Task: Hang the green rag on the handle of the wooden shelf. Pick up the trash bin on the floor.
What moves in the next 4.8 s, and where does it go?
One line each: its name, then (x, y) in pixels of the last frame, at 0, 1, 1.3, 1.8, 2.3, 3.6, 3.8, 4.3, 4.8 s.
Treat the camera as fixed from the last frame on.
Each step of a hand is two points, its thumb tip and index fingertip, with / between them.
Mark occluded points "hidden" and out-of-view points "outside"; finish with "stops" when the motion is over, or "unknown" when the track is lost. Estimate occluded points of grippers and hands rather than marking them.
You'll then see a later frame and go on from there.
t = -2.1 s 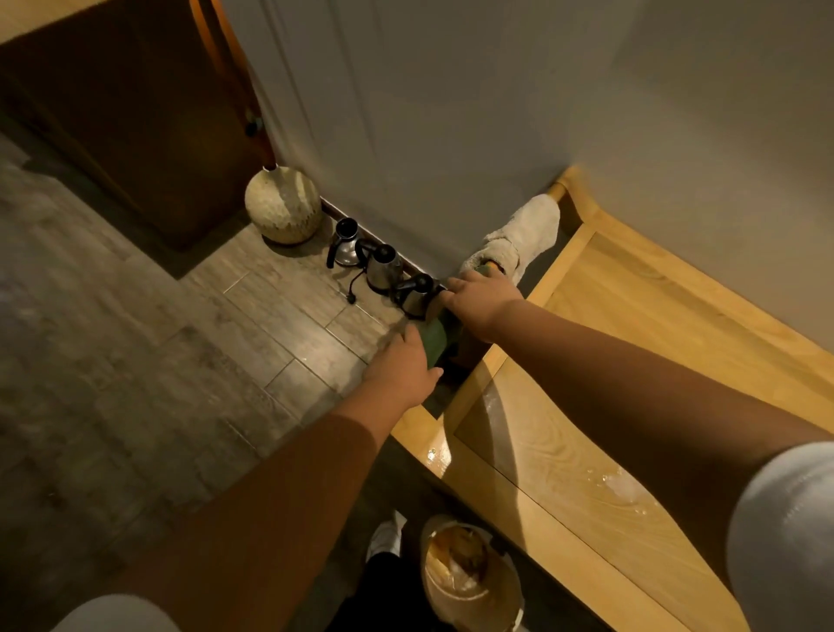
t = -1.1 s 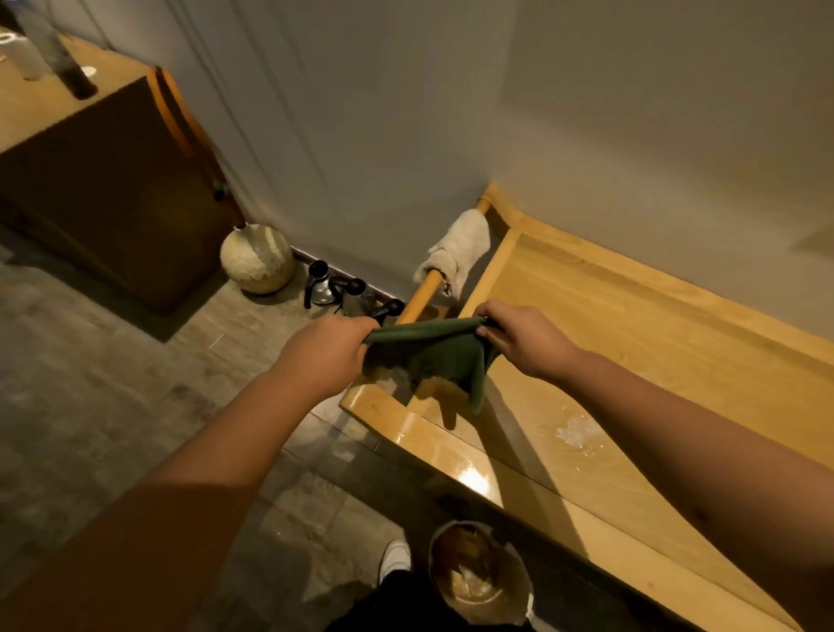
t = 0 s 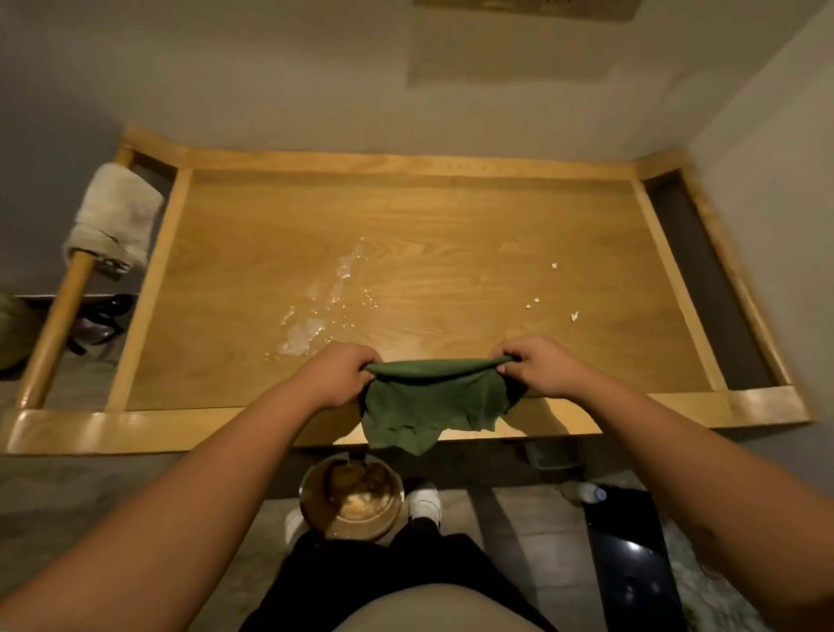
round trash bin: (352, 496) (352, 496) (352, 496) (352, 496) (352, 496) (357, 510) (353, 533) (360, 555) (364, 522)
left hand: (368, 371)/(381, 372) (394, 468)/(383, 397) (369, 495)/(364, 429) (320, 581)/(314, 506) (333, 578)/(320, 528) (346, 536)/(345, 542) (346, 572)/(348, 583) (337, 617)/(332, 610) (332, 602)/(325, 582)
right hand: (501, 367)/(490, 368) (493, 461)/(491, 414) (475, 484)/(478, 416) (396, 600)/(401, 524) (371, 570)/(387, 522) (383, 537)/(383, 540) (368, 585)/(370, 579) (437, 575)/(449, 590) (421, 455)/(460, 435)

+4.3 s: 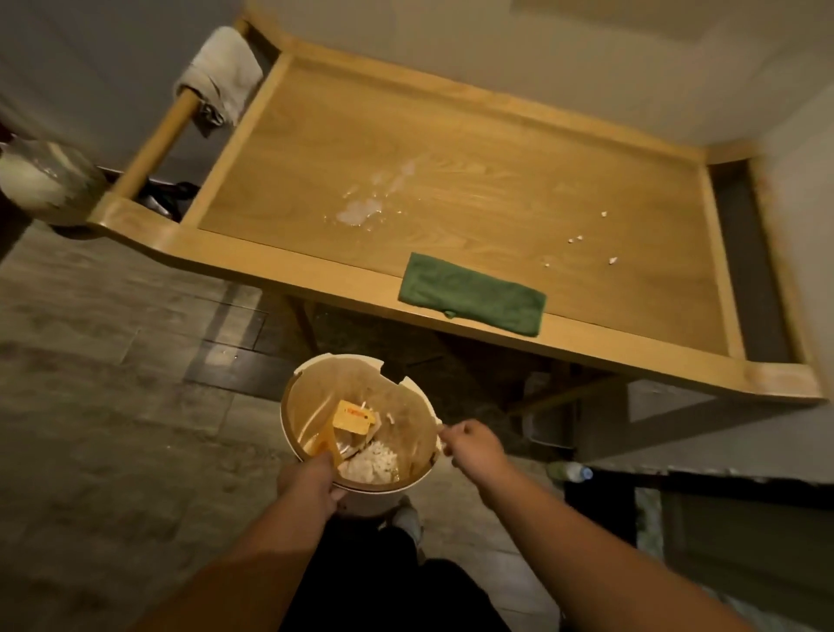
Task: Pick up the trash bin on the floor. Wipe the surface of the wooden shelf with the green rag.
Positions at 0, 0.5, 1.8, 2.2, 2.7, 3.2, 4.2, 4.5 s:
green rag: (472, 295) (472, 295) (473, 301) (561, 291) (641, 226) (616, 251) (562, 341) (592, 291)
round trash bin: (361, 425) (371, 397) (448, 394) (483, 392) (522, 400) (533, 398) (539, 395) (529, 385)
left hand: (335, 452)/(329, 452) (335, 437)/(330, 426) (442, 433)/(430, 429) (481, 422)/(467, 421) (530, 423)/(518, 426) (542, 429)/(532, 421) (538, 410)/(531, 408) (527, 396)/(524, 400)
right hand: (436, 427)/(444, 443) (448, 319)/(484, 322) (491, 302)/(494, 285) (569, 289)/(574, 275) (645, 242)/(647, 217) (633, 281)/(615, 246) (592, 351)/(566, 331) (610, 290)/(600, 272)

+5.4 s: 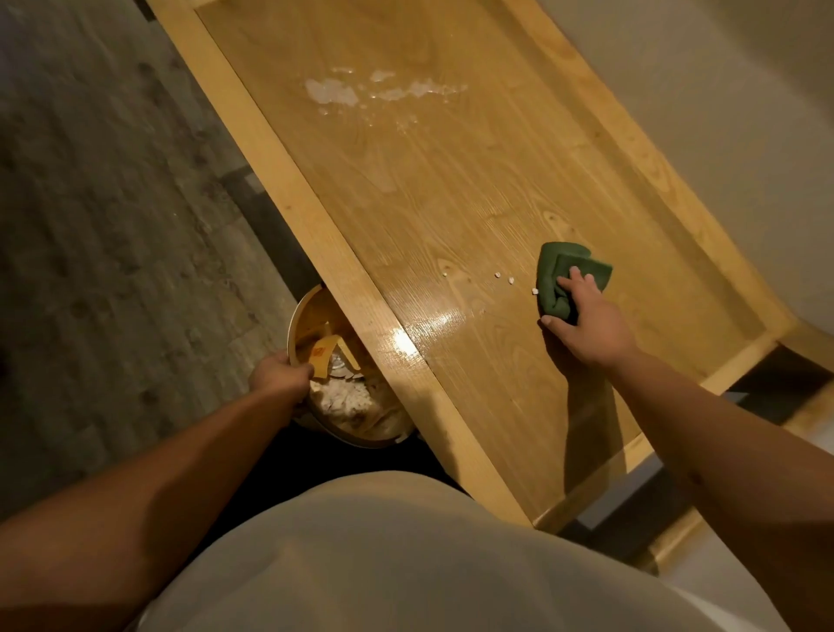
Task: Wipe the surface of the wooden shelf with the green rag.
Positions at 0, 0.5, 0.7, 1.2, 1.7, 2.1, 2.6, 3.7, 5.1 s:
green rag: (568, 275) (514, 299) (490, 311) (398, 332) (365, 338) (416, 287) (560, 236) (363, 288) (373, 96)
round trash bin: (345, 373) (344, 372) (342, 372) (341, 372) (340, 378) (340, 370) (340, 371) (322, 346) (236, 218)
left hand: (308, 366)/(312, 360) (304, 369)/(308, 362) (304, 369)/(306, 365) (302, 371)/(308, 363) (301, 369)/(305, 361) (301, 369)/(302, 363) (306, 367)/(306, 360) (290, 336)/(290, 335) (194, 218)/(198, 216)
right hand: (543, 319)/(559, 278) (497, 344)/(508, 303) (474, 359)/(485, 316) (398, 385)/(395, 342) (382, 389)/(367, 358) (443, 286)/(441, 262) (538, 287)/(556, 251) (373, 331)/(357, 287) (372, 99)/(386, 93)

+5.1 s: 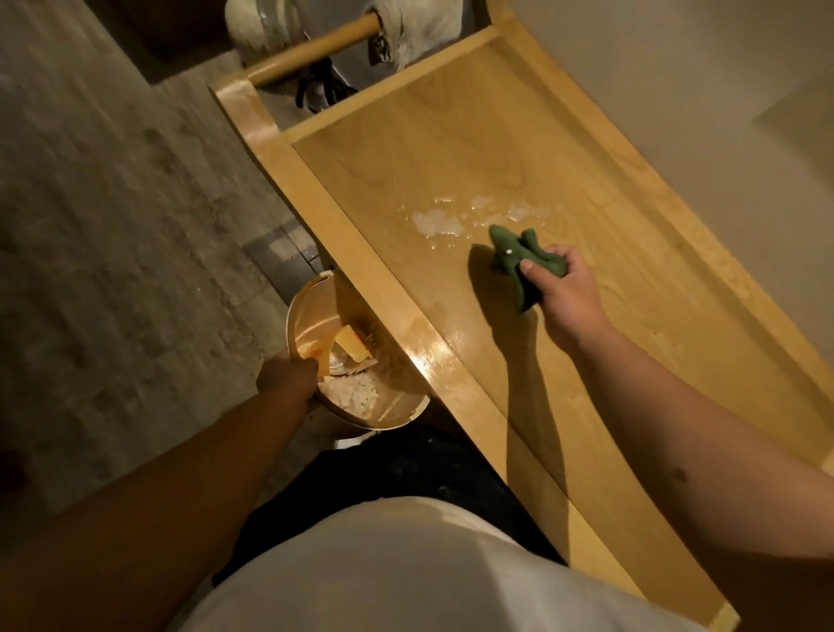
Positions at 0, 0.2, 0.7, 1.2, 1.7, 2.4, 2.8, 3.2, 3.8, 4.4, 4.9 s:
green rag: (521, 263) (565, 224) (541, 222) (478, 236) (401, 275) (367, 320) (501, 196) (535, 179) (448, 197) (374, 248) (343, 304)
round trash bin: (349, 357) (346, 349) (351, 352) (351, 350) (347, 349) (335, 342) (337, 345) (339, 343) (339, 342) (339, 341) (331, 341)
left hand: (313, 365)/(309, 357) (316, 353)/(308, 345) (326, 340)/(311, 343) (328, 334)/(317, 345) (325, 333)/(319, 348) (317, 331)/(311, 343) (313, 339)/(302, 340) (314, 337)/(303, 342) (315, 333)/(304, 341) (316, 328)/(306, 339) (317, 333)/(309, 335)
right hand: (521, 267)/(536, 261) (561, 227)/(580, 221) (525, 250)/(546, 208) (473, 268)/(481, 222) (411, 307)/(399, 261) (371, 313)/(371, 290) (511, 184)/(520, 172) (514, 205)/(530, 175) (463, 234)/(440, 197) (405, 284)/(365, 258) (351, 332)/(336, 324)

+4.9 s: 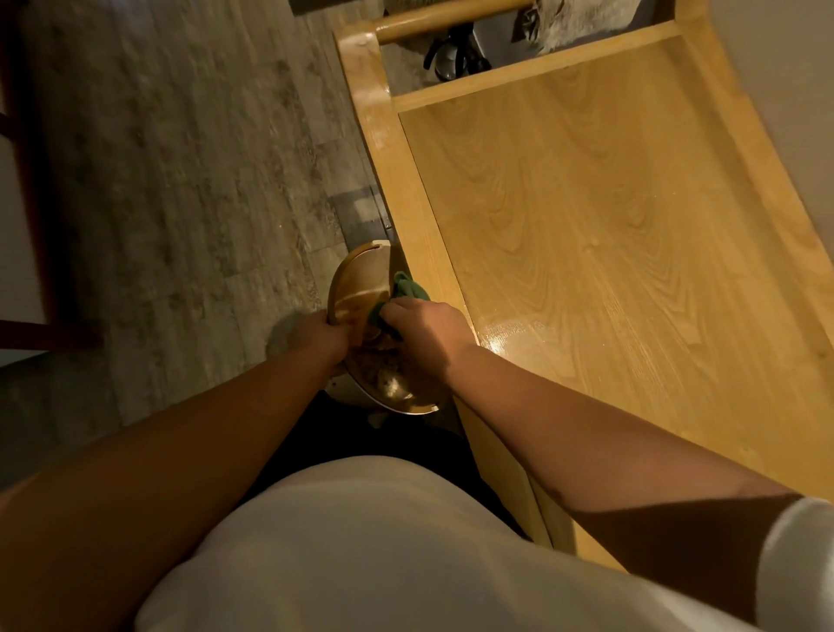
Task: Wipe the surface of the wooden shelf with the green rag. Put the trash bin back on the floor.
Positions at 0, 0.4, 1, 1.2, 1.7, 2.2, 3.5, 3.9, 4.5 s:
green rag: (397, 300) (395, 324) (562, 188) (532, 174) (446, 176) (344, 313) (390, 435) (382, 439) (360, 436)
round trash bin: (375, 331) (373, 324) (357, 302) (351, 287) (349, 281) (346, 290) hidden (373, 379) (370, 383)
left hand: (364, 319)/(355, 317) (351, 319)/(341, 315) (329, 296)/(317, 296) (325, 287)/(309, 287) (321, 274)/(309, 279) (305, 295)/(308, 293) unknown
right hand: (397, 331)/(385, 317) (399, 327)/(398, 302) (566, 181)/(578, 163) (512, 202)/(538, 158) (434, 209)/(446, 155) (359, 322)/(358, 288) (393, 437)/(405, 435) (385, 439)/(396, 438) (358, 437)/(380, 433)

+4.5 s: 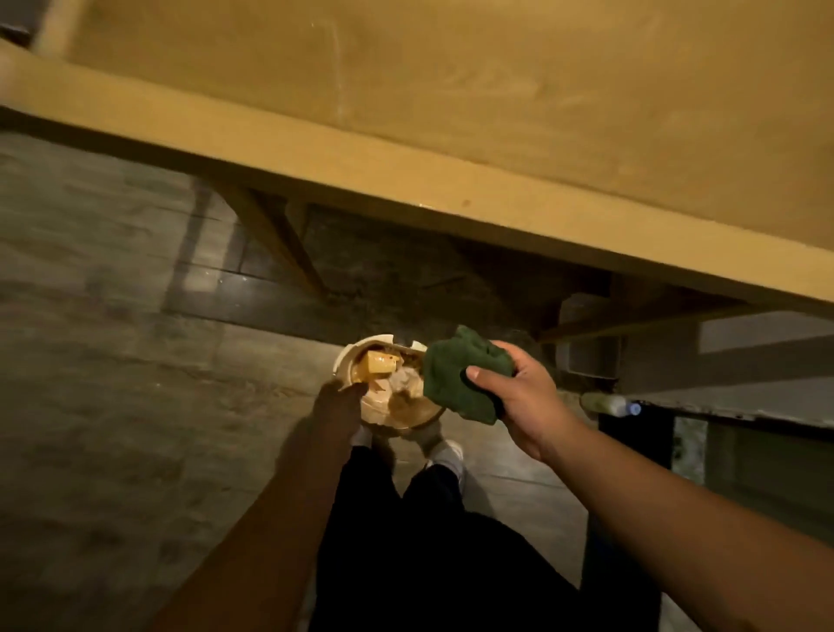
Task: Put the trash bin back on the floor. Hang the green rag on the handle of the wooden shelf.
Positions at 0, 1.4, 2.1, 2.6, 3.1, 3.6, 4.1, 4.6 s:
green rag: (464, 374) hidden outside outside outside outside outside outside
right hand: (465, 377)/(472, 350) (657, 133)/(672, 132) outside outside outside outside outside outside

